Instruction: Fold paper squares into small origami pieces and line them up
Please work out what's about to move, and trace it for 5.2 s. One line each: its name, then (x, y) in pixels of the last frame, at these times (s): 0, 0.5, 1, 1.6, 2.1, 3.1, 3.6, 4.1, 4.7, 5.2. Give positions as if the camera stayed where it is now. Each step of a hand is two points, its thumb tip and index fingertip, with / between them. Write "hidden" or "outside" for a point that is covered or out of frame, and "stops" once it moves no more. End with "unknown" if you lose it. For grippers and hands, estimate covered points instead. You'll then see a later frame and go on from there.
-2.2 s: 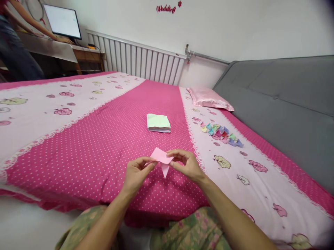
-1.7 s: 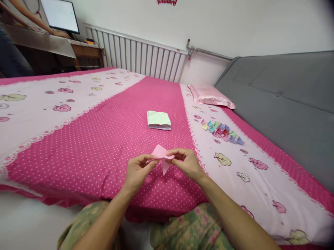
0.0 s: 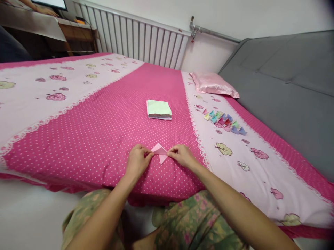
left hand: (153, 152)/(152, 154) (150, 150)/(149, 155) (149, 151)/(151, 150) (151, 158)/(152, 161) (143, 155)/(146, 158) (153, 152)/(153, 151) (154, 155)/(157, 152) (162, 156)/(165, 152) (165, 154)/(164, 157) (160, 150)/(162, 155)
right hand: (168, 153)/(168, 155) (167, 151)/(169, 156) (166, 151)/(166, 149) (166, 158)/(160, 156) (171, 159)/(166, 155) (165, 159)/(159, 150) (167, 156)/(161, 152) (163, 152)/(166, 152) (162, 156)/(167, 147) (168, 147)/(167, 148)

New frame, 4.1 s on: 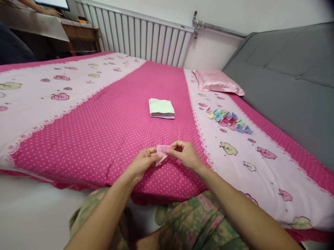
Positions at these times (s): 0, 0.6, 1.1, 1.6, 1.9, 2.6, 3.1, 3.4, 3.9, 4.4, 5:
left hand: (165, 156)/(168, 151) (168, 153)/(167, 156) (163, 149)/(165, 154) (163, 149)/(163, 159) (163, 148)/(162, 157) (163, 150)/(164, 157) (167, 155)/(170, 150) (166, 152)/(170, 152) (166, 152)/(169, 154) (164, 149)/(167, 151) (164, 148)/(166, 152)
right hand: (166, 151)/(169, 151) (166, 155)/(171, 147) (171, 147)/(170, 147) (173, 147)/(171, 139) (173, 149)/(173, 147) (172, 150)/(172, 149) (171, 149)/(171, 151) (169, 151)/(170, 147) (170, 150)/(173, 153) (173, 142)/(171, 149) (166, 153)/(170, 158)

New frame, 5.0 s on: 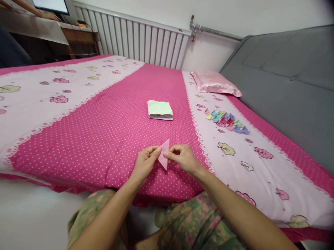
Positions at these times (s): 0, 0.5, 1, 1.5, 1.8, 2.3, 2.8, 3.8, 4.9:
left hand: (163, 149)/(165, 153) (159, 147)/(160, 154) (160, 148)/(163, 151) (159, 147)/(161, 155) (163, 151)/(166, 157) (169, 157)/(168, 145) (161, 151)/(162, 144) (165, 153)/(166, 153) (173, 169)/(170, 169)
right hand: (164, 154)/(169, 159) (166, 153)/(166, 153) (167, 153)/(166, 150) (168, 153)/(165, 148) (166, 155)/(164, 151) (169, 152)/(166, 149) (168, 152)/(165, 149) (165, 152)/(166, 147) (167, 148)/(168, 151)

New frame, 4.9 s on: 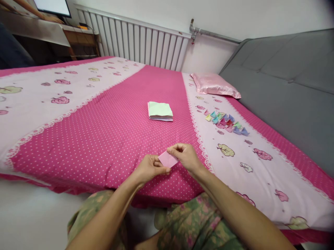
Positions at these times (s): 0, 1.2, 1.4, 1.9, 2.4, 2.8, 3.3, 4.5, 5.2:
pink origami paper: (168, 160) (159, 159) (159, 158) (159, 157) (159, 157) (163, 155) (164, 156) (163, 159) (162, 159)
left hand: (173, 170)/(170, 169) (158, 153)/(161, 153) (158, 152)/(162, 152) (159, 152)/(162, 153) (159, 153)/(162, 154) (161, 157)/(165, 151) (163, 158)/(163, 149) (156, 158)/(155, 164) (154, 159)/(152, 161)
right hand: (167, 149)/(168, 152) (163, 168)/(158, 159) (164, 169)/(157, 158) (162, 170)/(157, 158) (163, 160)/(156, 156) (168, 156)/(161, 154) (169, 159)/(162, 158) (167, 156)/(168, 158) (166, 156)/(167, 156)

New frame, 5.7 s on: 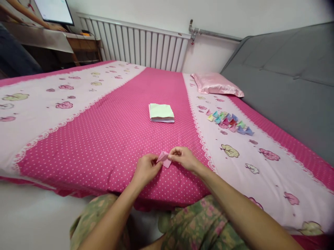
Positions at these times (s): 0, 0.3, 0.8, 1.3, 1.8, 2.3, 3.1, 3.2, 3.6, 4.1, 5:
pink origami paper: (164, 159) (166, 157) (169, 163) (172, 158) (172, 161) (166, 156) (164, 154) (165, 152) (166, 155) (162, 163) (165, 159)
left hand: (162, 161)/(163, 163) (168, 157)/(169, 162) (168, 155)/(169, 166) (166, 156)/(166, 159) (166, 159)/(166, 161) (165, 155)/(165, 162) (161, 151)/(164, 155) (162, 152)/(165, 155) (156, 148)/(167, 154) (162, 156)/(166, 161) (164, 166)/(172, 157)
right hand: (168, 157)/(170, 157) (169, 154)/(172, 154) (166, 154)/(167, 155) (172, 148)/(172, 150) (170, 150)/(170, 153) (165, 159)/(168, 158) (163, 160)/(162, 153) (164, 157)/(163, 154) (169, 159)/(164, 157) (168, 163)/(162, 162) (164, 162)/(165, 162)

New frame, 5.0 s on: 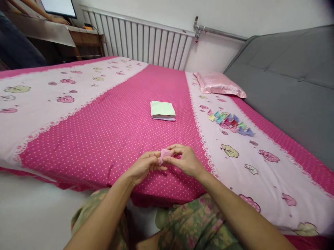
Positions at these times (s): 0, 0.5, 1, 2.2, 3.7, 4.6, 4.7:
pink origami paper: (165, 156) (167, 155) (166, 155) (165, 148) (165, 157) (165, 148) (164, 148)
left hand: (164, 162)/(172, 154) (165, 158)/(170, 154) (165, 157)/(166, 157) (163, 150)/(162, 149) (165, 152)/(167, 156) (167, 154)/(166, 139) (167, 154)/(166, 139)
right hand: (164, 158)/(165, 158) (167, 156)/(167, 158) (167, 156)/(169, 160) (169, 150)/(168, 150) (162, 162)/(169, 163) (167, 151)/(172, 151) (167, 151)/(172, 148)

